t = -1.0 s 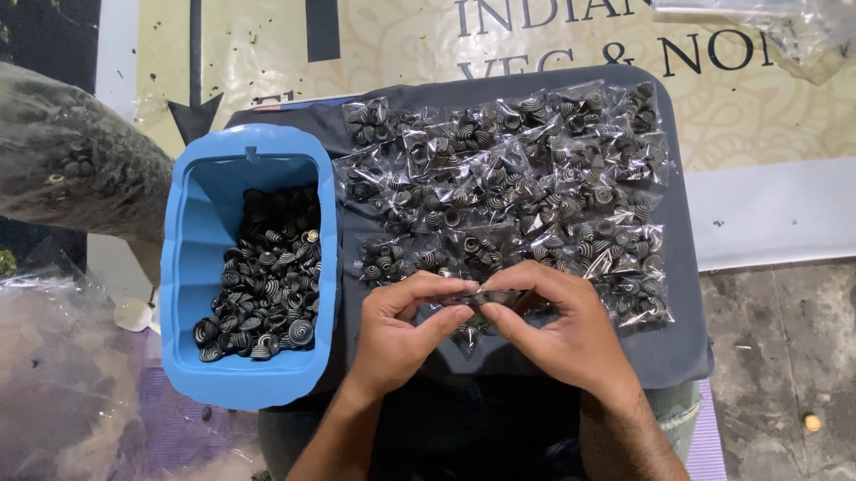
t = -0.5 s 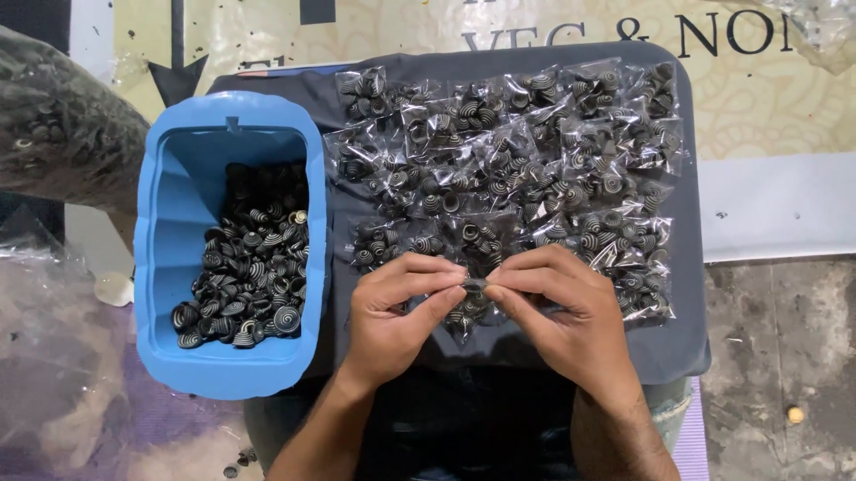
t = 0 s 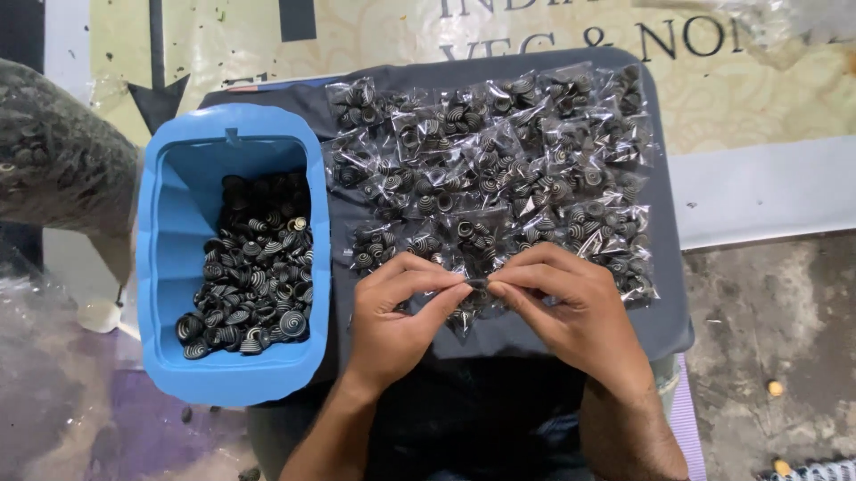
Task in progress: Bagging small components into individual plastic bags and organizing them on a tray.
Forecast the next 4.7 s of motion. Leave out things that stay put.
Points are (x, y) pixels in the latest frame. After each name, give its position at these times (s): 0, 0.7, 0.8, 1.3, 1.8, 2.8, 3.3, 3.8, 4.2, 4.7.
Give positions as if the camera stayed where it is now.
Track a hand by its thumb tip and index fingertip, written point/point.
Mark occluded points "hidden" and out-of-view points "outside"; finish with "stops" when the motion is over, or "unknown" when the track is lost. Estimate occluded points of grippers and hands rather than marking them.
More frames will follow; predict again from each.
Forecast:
small clear bag filled with black buttons: (472, 302) (526, 212) (517, 217) stops
small empty clear plastic bag: hidden hidden hidden hidden hidden hidden hidden hidden outside (490, 333)
left hand: (466, 287)/(462, 278) (460, 296)/(460, 274) (461, 298)/(462, 276) outside (237, 479)/outside unknown
right hand: (501, 283)/(492, 286) (593, 193)/(597, 179) (577, 192)/(583, 184) (491, 370)/(492, 360) (448, 414)/(441, 391) (445, 408)/(439, 385) (444, 411)/(437, 388) (443, 408)/(437, 383) (447, 468)/(433, 447) (558, 362)/(553, 341)

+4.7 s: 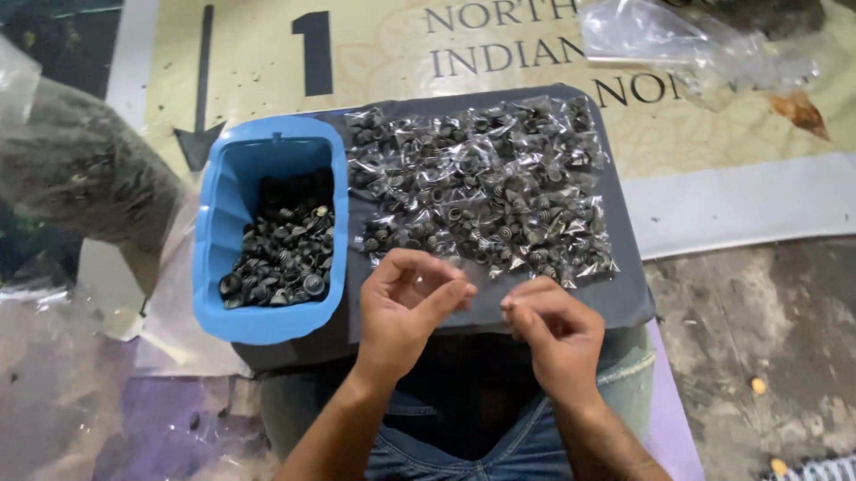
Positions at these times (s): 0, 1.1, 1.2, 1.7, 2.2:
small empty clear plastic bag: (471, 283) (490, 291) (490, 290) (489, 280) (504, 297)
left hand: (457, 293)/(438, 273) (474, 287)/(471, 267) (473, 286)/(471, 267) (459, 273)/(456, 243) (492, 287)/(491, 261)
right hand: (522, 320)/(518, 300) (509, 304)/(502, 305) (511, 307)/(505, 312) (510, 289)/(505, 286) (512, 295)/(501, 290)

